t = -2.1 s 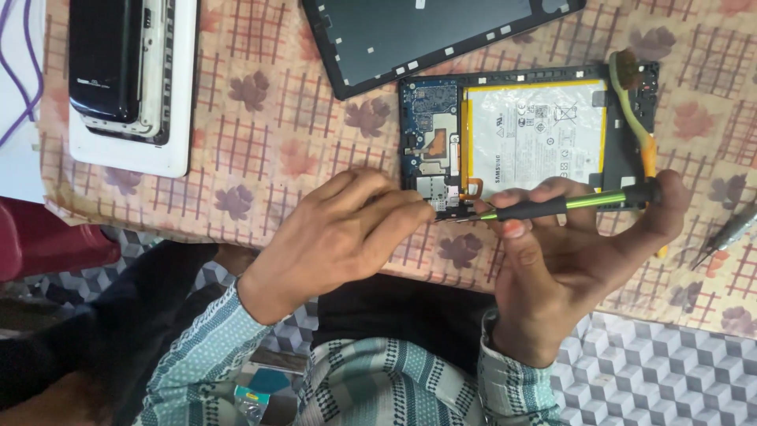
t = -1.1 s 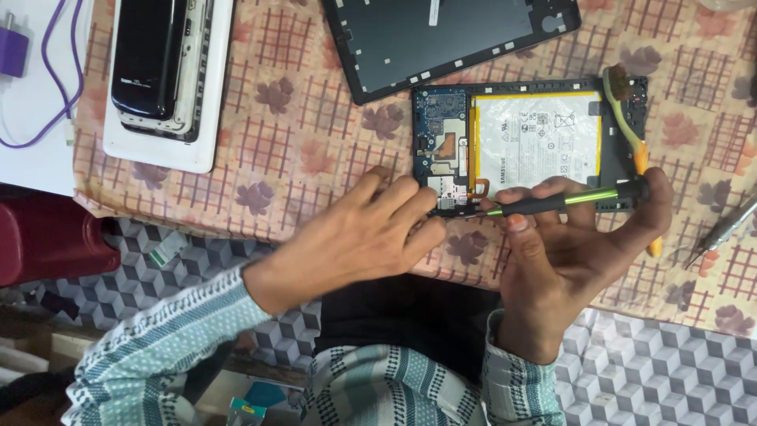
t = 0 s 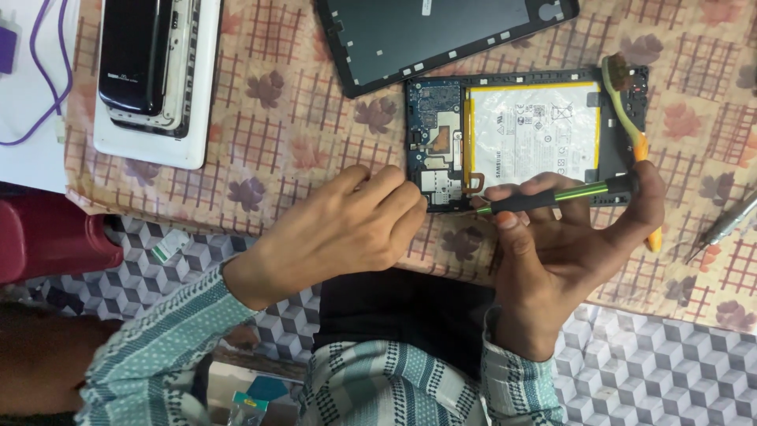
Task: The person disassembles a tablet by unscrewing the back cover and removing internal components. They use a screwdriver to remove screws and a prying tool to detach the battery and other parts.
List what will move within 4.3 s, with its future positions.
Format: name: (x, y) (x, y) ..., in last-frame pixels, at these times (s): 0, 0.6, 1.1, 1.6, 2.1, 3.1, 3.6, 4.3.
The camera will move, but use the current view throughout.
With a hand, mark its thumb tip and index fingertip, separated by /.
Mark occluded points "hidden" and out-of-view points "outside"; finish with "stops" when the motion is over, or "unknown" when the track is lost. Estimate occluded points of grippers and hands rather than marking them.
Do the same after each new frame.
green and black screwdriver: (550, 198) (549, 197) (549, 196) (549, 193) (565, 185) (568, 196) (559, 189) (575, 190)
left hand: (396, 204)/(396, 196) (400, 194)/(382, 200) (387, 202)/(408, 193) (402, 198)/(403, 191) (426, 212)/(411, 179) (418, 220)/(418, 182) (425, 196)/(400, 168) (402, 176)/(406, 175)
right hand: (504, 206)/(643, 177) (506, 202)/(647, 174) (503, 200)/(647, 171) (505, 200)/(640, 163) (518, 204)/(664, 150) (521, 209)/(669, 157) (515, 208)/(664, 150) (525, 205)/(690, 149)

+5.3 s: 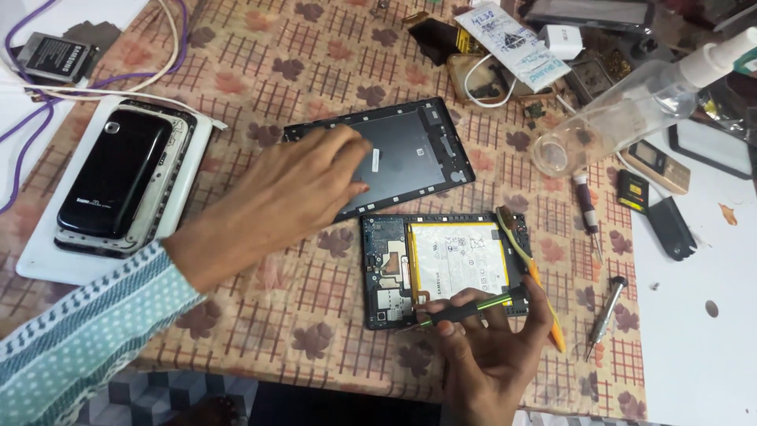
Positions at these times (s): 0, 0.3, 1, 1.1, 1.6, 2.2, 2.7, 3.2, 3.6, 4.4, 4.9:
green and black screwdriver: (472, 308) (484, 305) (473, 307) (473, 306) (429, 321) (428, 310) (444, 315) (423, 312) (441, 314) stops
left hand: (357, 186)/(355, 150) (377, 313)/(364, 250) (389, 348)/(364, 277) (388, 347)/(365, 279) (375, 356)/(375, 303) (381, 358)/(373, 300) (367, 376)/(369, 324) (350, 378)/(369, 350) (368, 336)/(373, 302) (376, 342)/(380, 306) (372, 342)/(382, 306)
right hand: (445, 323)/(525, 276) (454, 317)/(541, 281) (448, 317)/(527, 282) (449, 317)/(526, 284) (402, 331)/(456, 307) (402, 328)/(456, 287) (425, 330)/(479, 296) (416, 339)/(431, 300) (417, 335)/(470, 304) (424, 333)/(473, 291) (418, 333)/(475, 295)

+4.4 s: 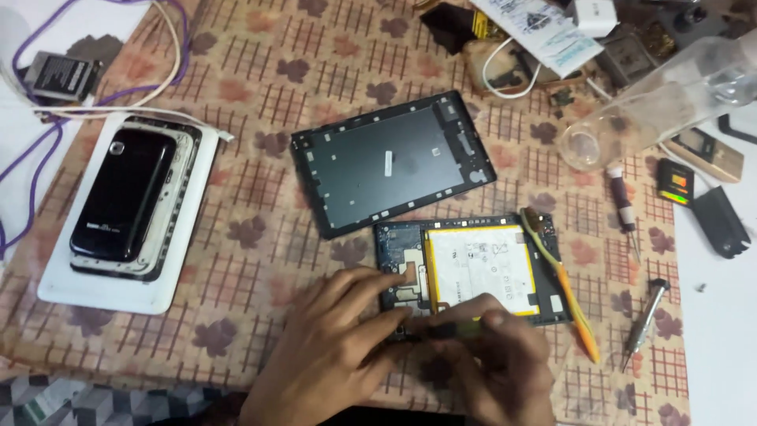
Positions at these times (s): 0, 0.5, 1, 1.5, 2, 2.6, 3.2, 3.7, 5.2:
green and black screwdriver: (454, 329) (455, 333) (448, 337) (453, 326) (453, 331) (454, 330) (493, 318) (520, 306) (521, 317)
left hand: (392, 354)/(395, 316) (388, 354)/(398, 317) (390, 352)/(399, 331) (397, 349)/(402, 324) (401, 335)/(401, 317) (404, 335)/(402, 316) (401, 337)/(403, 318) (434, 365)/(418, 327) (400, 348)/(387, 268)
right hand: (441, 344)/(492, 305) (435, 346)/(494, 311) (424, 350)/(483, 326) (426, 341)/(481, 308) (434, 349)/(487, 310) (429, 347)/(496, 305) (458, 335)/(548, 285) (494, 323)/(571, 269) (487, 327)/(586, 291)

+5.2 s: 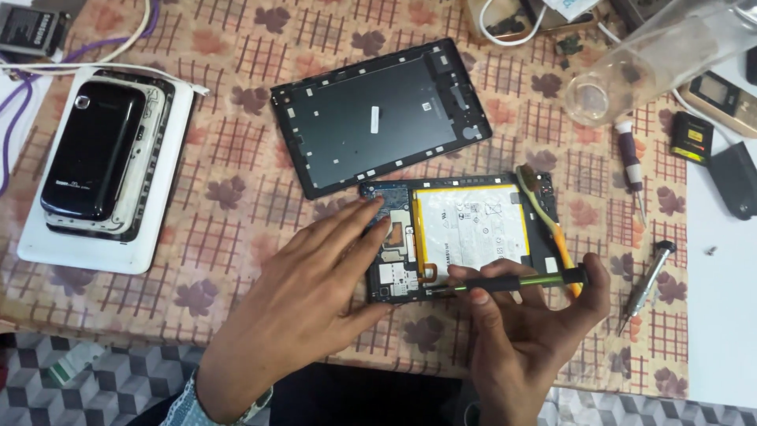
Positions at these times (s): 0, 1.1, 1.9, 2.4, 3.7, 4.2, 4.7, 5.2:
green and black screwdriver: (516, 282) (494, 275) (433, 267) (447, 264) (451, 270) (450, 271) stops
left hand: (388, 311)/(376, 229) (380, 314)/(376, 251) (375, 318)/(368, 265) (378, 315)/(370, 263) (377, 317)/(375, 263) (381, 318)/(376, 284) (391, 307)/(389, 292) (392, 309)/(390, 292)
right hand: (479, 291)/(587, 255) (463, 280)/(551, 251) (419, 281)/(452, 240) (421, 276)/(480, 231) (425, 289)/(480, 239) (424, 288)/(479, 241) (423, 288)/(485, 247) (428, 292)/(475, 249)

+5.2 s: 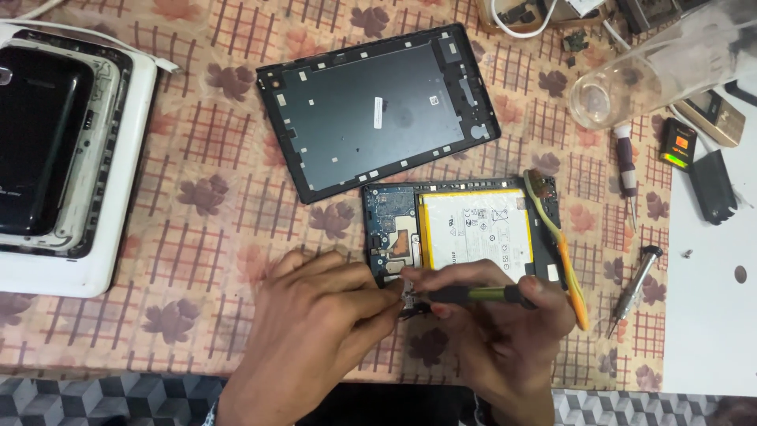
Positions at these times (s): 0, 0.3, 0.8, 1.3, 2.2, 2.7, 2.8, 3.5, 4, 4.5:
green and black screwdriver: (467, 293) (457, 301) (463, 294) (474, 292) (477, 284) (476, 285) (483, 283) (525, 281) (530, 292) (535, 290)
left hand: (394, 322)/(389, 302) (396, 321)/(393, 295) (396, 321)/(398, 285) (400, 321)/(396, 296) (396, 316)/(394, 293) (392, 321)/(394, 289) (394, 323)/(399, 290) (432, 339)/(428, 303) (356, 188)/(349, 159) (419, 342)/(395, 242)
right hand: (436, 305)/(516, 274) (433, 311)/(501, 274) (429, 310)/(512, 260) (441, 305)/(526, 255) (443, 303)/(540, 246) (442, 304)/(544, 248) (447, 299)/(552, 243) (491, 300)/(583, 244) (500, 305)/(593, 251) (504, 300)/(609, 262)

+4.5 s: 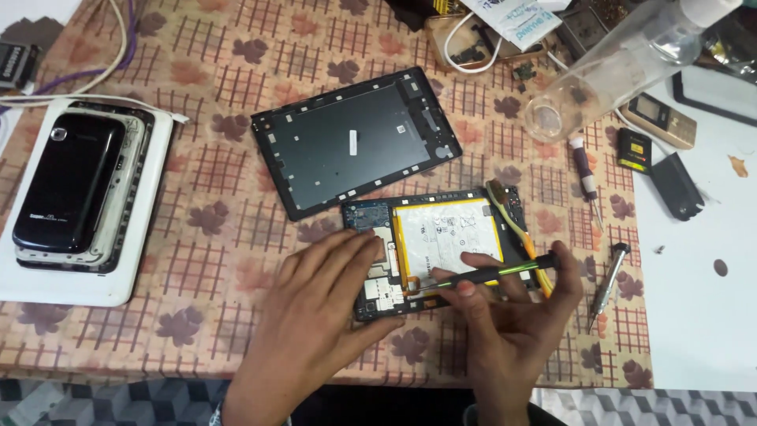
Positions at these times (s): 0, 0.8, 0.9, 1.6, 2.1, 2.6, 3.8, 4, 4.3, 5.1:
green and black screwdriver: (494, 272) (456, 221) (457, 222) (439, 239) (437, 238) (442, 221) (436, 215) (438, 212) (431, 209) (434, 224)
left hand: (399, 322)/(370, 238) (382, 323)/(377, 265) (383, 322)/(377, 263) (394, 322)/(383, 254) (395, 324)/(385, 260) (391, 321)/(383, 256) (391, 320)/(383, 259) (389, 322)/(385, 259) (392, 321)/(388, 259) (388, 304)/(373, 235)
right hand: (469, 283)/(552, 242) (447, 240)/(504, 189) (448, 239)/(506, 188) (434, 249)/(486, 212) (420, 255)/(472, 223) (426, 243)/(471, 193) (416, 238)/(466, 171) (417, 247)/(466, 175) (415, 247)/(454, 181) (416, 252)/(463, 191)

